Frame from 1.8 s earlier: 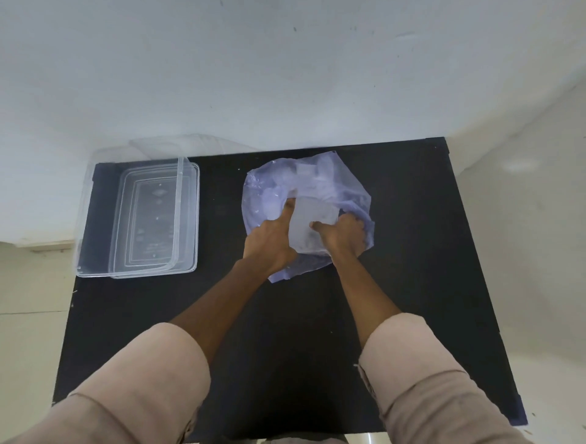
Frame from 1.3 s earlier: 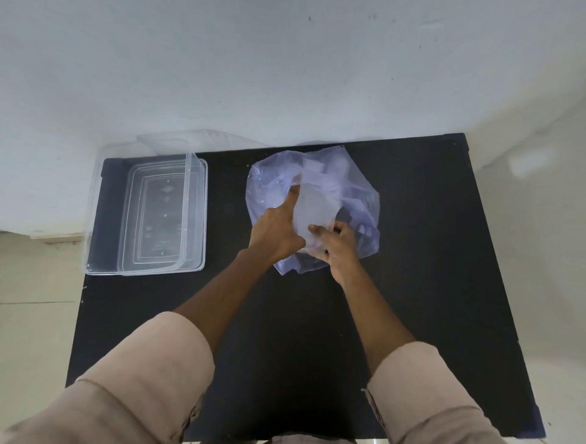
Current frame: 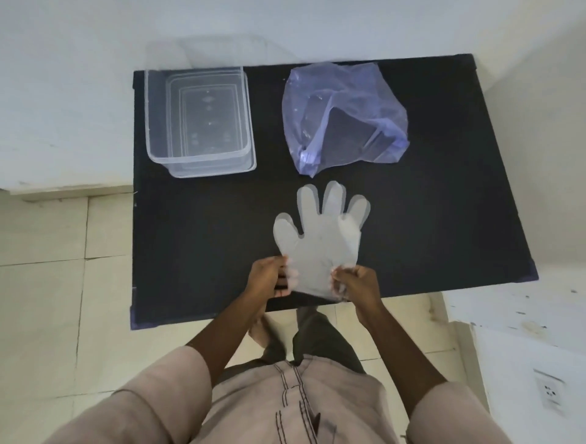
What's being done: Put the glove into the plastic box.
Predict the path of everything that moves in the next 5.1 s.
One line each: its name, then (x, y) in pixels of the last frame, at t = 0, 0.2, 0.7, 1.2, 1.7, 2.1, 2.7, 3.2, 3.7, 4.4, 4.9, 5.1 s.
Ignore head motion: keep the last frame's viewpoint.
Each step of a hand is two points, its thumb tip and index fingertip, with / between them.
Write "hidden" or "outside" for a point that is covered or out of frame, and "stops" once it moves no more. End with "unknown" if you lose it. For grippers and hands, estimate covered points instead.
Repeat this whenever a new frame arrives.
clear plastic glove: (321, 243) (317, 242) (316, 239) (317, 236) (318, 237) (316, 230) (318, 231) (355, 211) (359, 204) (321, 191) (290, 194) (301, 191)
clear plastic glove: (321, 243) (318, 240) (317, 238) (318, 236) (314, 242) (307, 245) (307, 250) (316, 243) (311, 246) stops
left hand: (284, 258)/(291, 265) (279, 270)/(286, 272) (276, 261)/(286, 267) (284, 260)/(290, 263) (273, 262)/(279, 264) (303, 301)/(293, 266) (306, 309)/(292, 269) (303, 304)/(295, 264) (349, 176)/(342, 142) (286, 160)/(290, 153) (244, 141)/(257, 135) (258, 128)/(270, 135)
right hand: (333, 271)/(332, 276) (328, 265)/(337, 265) (282, 285)/(297, 266) (287, 273)/(296, 268) (309, 259)/(311, 262) (316, 244)/(321, 246) (329, 222)/(330, 225) (362, 166)/(360, 172) (351, 158)/(355, 163) (374, 160)/(370, 158) (352, 125)/(349, 131) (364, 117)/(359, 123)

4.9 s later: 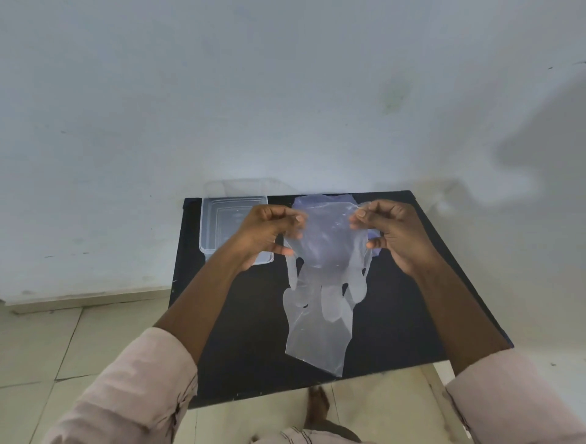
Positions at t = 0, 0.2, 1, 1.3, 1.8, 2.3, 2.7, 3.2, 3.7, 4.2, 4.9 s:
clear plastic glove: (326, 249) (333, 247) (358, 223) (357, 207) (295, 173) (234, 148) (237, 179) (241, 203) (239, 226) stops
left hand: (302, 220)/(305, 219) (310, 213)/(312, 219) (332, 191)/(334, 199) (332, 178)/(336, 187) (267, 157)/(271, 169) (212, 143)/(218, 151) (222, 194)/(225, 201) (229, 228)/(227, 230) (223, 246)/(222, 245) (237, 241)/(236, 240) (237, 248)/(234, 247)
right hand: (358, 211)/(356, 214) (363, 207)/(361, 210) (376, 180)/(377, 185) (376, 174)/(378, 178) (317, 154)/(317, 154) (262, 147)/(259, 148) (250, 186)/(253, 197) (250, 221)/(249, 218) (262, 242)/(255, 244) (243, 220)/(238, 217) (232, 225)/(220, 208)

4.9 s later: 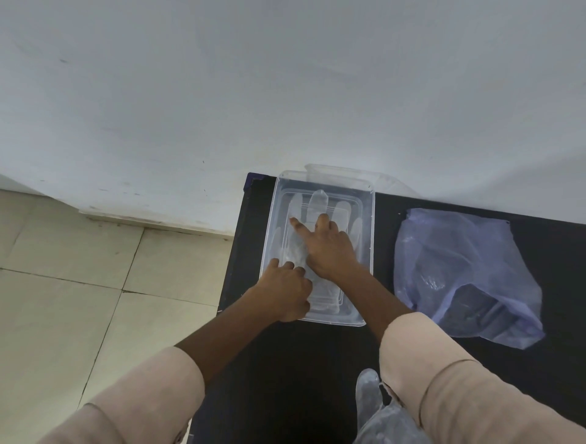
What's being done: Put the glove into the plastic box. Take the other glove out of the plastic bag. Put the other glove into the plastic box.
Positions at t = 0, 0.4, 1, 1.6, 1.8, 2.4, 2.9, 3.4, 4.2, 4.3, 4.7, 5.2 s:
clear plastic glove: (386, 423) (386, 423) (386, 423) (386, 423) (386, 423) (398, 417) (400, 416) (396, 411) outside outside outside (484, 443)
left hand: (309, 300)/(304, 284) (309, 295)/(305, 277) (356, 257)/(362, 253) (437, 434)/(440, 418) outside outside outside outside outside outside outside outside
right hand: (307, 247)/(295, 213) (306, 239)/(298, 216) (384, 265)/(375, 258) (460, 424)/(447, 412) outside outside outside outside outside outside outside outside

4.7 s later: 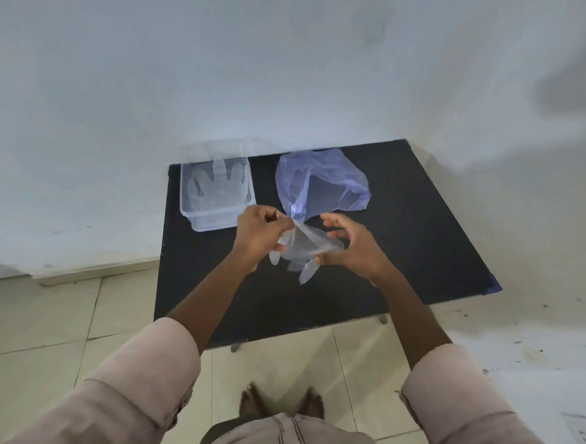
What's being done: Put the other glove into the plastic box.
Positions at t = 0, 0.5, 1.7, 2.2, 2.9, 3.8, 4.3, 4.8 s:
clear plastic glove: (305, 245) (295, 203) (282, 181) (278, 180) (270, 183) (226, 162) (202, 110) (213, 164)
left hand: (291, 224)/(288, 229) (251, 183)/(256, 179) (247, 139)/(255, 142) (240, 137)/(244, 142) (224, 140)/(229, 142) (180, 120)/(187, 123) (167, 80)/(172, 79) (194, 171)/(195, 177)
right hand: (311, 255)/(320, 218) (307, 172)/(301, 176) (287, 149)/(285, 149) (300, 168)/(298, 167) (280, 170)/(282, 164) (229, 110)/(222, 115) (217, 79)/(212, 86) (230, 165)/(230, 170)

